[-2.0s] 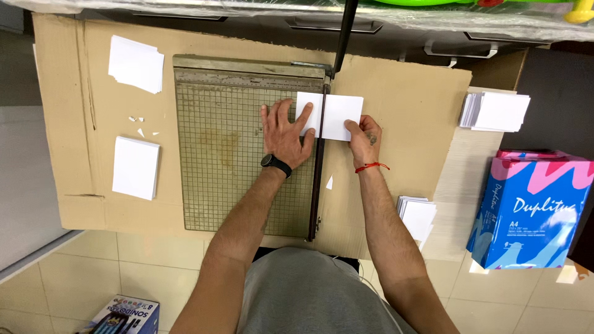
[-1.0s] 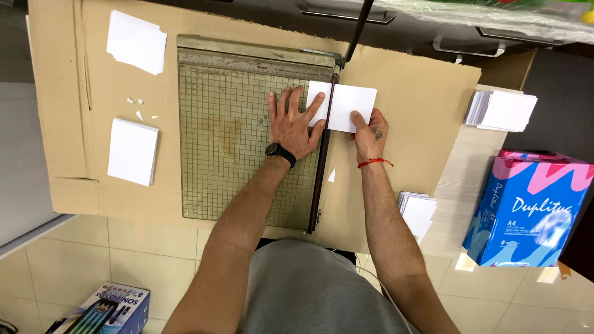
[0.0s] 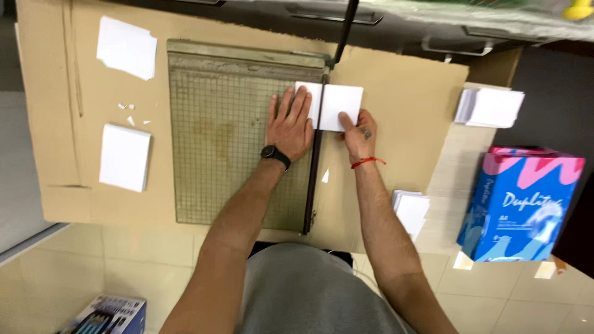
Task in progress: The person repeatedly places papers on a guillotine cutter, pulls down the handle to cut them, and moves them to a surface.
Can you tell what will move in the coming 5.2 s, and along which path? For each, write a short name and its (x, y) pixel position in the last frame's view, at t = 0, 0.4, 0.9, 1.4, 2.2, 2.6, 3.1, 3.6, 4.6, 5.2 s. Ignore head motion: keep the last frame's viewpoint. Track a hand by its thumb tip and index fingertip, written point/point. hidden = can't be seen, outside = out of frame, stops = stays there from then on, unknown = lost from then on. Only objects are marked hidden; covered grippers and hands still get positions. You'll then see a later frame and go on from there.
black guillotine blade arm with handle: (348, 20) (348, 20) (348, 20) outside (329, 165) (326, 162) (351, 209) outside outside outside
small batch of white paper sheets: (329, 108) (325, 105) (323, 108) (320, 112) (328, 114) (332, 123) (330, 116) (328, 120) (334, 109) (354, 123)
left hand: (310, 119)/(312, 94) (309, 117)/(314, 93) (309, 119)/(314, 90) (308, 122)/(312, 94) (310, 126)/(313, 97) (308, 130)/(312, 102) (312, 123)/(316, 93) (311, 129)/(315, 98) (298, 125)/(298, 94) (343, 130)/(352, 99)
right hand: (341, 112)/(345, 113) (380, 115)/(390, 107) outside unknown

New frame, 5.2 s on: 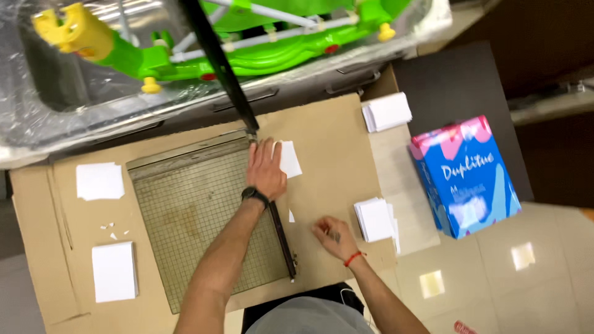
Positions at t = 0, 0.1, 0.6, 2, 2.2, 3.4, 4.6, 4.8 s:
small batch of white paper sheets: (286, 160) (290, 157) (346, 258) (218, 256) (224, 255) (377, 222) (372, 220) (372, 220)
left hand: (280, 168)/(276, 143) (289, 170)/(282, 141) (342, 271)/(348, 242) (212, 259)/(214, 250) (216, 258)/(220, 251) (365, 215)/(366, 204) (273, 244)/(272, 242) (254, 259)/(252, 257)
right hand: (315, 225)/(316, 226) (320, 245)/(326, 250) (345, 277)/(345, 285) (231, 251)/(228, 245) (235, 251)/(232, 247) (380, 237)/(377, 242) (340, 236)/(346, 245) (311, 238)/(318, 242)

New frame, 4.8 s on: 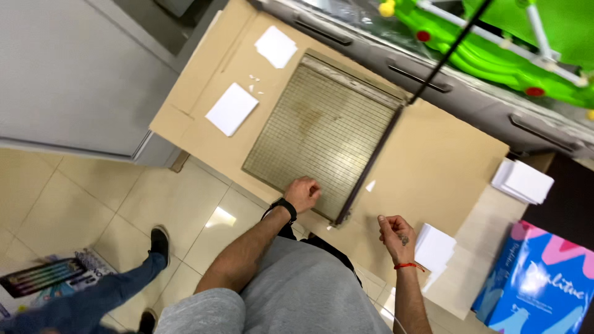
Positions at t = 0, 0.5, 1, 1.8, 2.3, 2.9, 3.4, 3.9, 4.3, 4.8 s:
small batch of white paper sheets: (231, 109) (231, 109) (231, 109) (231, 109) (230, 112) (226, 110) (229, 112) (219, 109) (222, 109) (236, 106)
left hand: (321, 192)/(319, 190) (297, 184)/(298, 171) (259, 164)/(260, 156) (230, 155)/(233, 152) (230, 153)/(233, 150) (229, 153)/(233, 151) (229, 153)/(232, 150) (228, 153)/(231, 151) (226, 154)/(230, 152) (225, 133)/(219, 115)
right hand: (380, 216)/(380, 224) (310, 197)/(312, 202) (257, 175)/(262, 179) (224, 138)/(234, 121) (243, 128)/(243, 116) (230, 135)/(238, 114) (237, 122)/(240, 110) (217, 132)/(231, 105) (225, 125)/(235, 101) (259, 117)/(262, 114)

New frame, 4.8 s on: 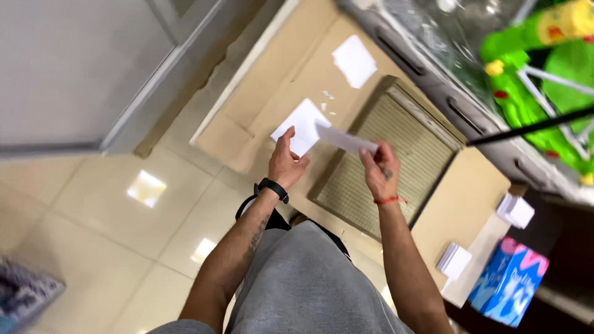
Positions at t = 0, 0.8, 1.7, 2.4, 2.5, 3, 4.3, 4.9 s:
small batch of white paper sheets: (346, 140) (376, 198) (407, 213) (413, 205) (409, 205) (413, 209) (448, 171) (449, 171)
left hand: (307, 158)/(293, 131) (362, 186)/(368, 183) (385, 208)/(390, 204) (398, 210)/(407, 209) (394, 209)/(404, 209) (401, 212)/(407, 214) (438, 172)/(443, 155) (438, 171)/(443, 155)
right hand: (362, 151)/(365, 148) (383, 205)/(386, 201) (426, 229)/(421, 221) (422, 214)/(423, 209) (418, 215)/(420, 209) (420, 215)/(417, 214) (452, 179)/(452, 179) (452, 179)/(451, 178)

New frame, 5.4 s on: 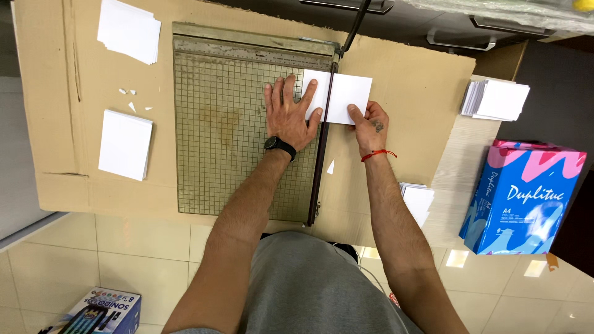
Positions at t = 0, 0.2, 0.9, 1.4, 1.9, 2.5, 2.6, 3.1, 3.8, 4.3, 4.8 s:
black guillotine blade arm with handle: (360, 17) (360, 17) (360, 17) (360, 17) (360, 17) (360, 17) (360, 17) outside (328, 167) (322, 158) (331, 169)
small batch of white paper sheets: (337, 97) (337, 97) (337, 98) (330, 97) (322, 93) (326, 93) (332, 91) (340, 94) (348, 91) (341, 101) (347, 98)
left hand: (320, 107)/(315, 80) (320, 107)/(315, 80) (319, 108)/(316, 81) (318, 107)/(322, 81) (319, 110)/(322, 81) (321, 110)/(323, 80) (323, 109)/(323, 78) (325, 111)/(325, 78) (324, 109)/(326, 76) (319, 116)/(322, 85) (322, 111)/(324, 80)
right hand: (351, 106)/(355, 104) (351, 106)/(356, 105) (350, 107)/(354, 106) (354, 114)/(360, 109) (352, 117)/(357, 111) (373, 95)/(380, 86) (392, 52)/(401, 40) unknown

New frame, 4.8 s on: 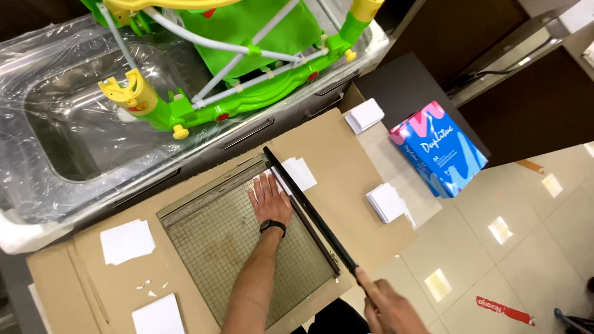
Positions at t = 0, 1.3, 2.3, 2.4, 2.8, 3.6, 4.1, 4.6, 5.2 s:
black guillotine blade arm with handle: (314, 214) (236, 66) stops
small batch of white paper sheets: (293, 176) (289, 182) (289, 182) (291, 181) (307, 190) (353, 267) (279, 256) (272, 253) (261, 254)
left hand: (282, 190)/(269, 173) (267, 199)/(257, 182) (288, 183)/(270, 177) (297, 180)/(287, 162) (324, 195)/(317, 168) (357, 267)/(355, 260) (267, 270)/(268, 260) stops
right hand: (365, 297)/(357, 266) (258, 80)/(264, 66) (324, 180)/(326, 181) (339, 196)/(340, 199) (375, 255)/(382, 263) (377, 270)/(375, 269) (292, 263)/(288, 254) (278, 260)/(273, 255) (280, 260)/(280, 262)

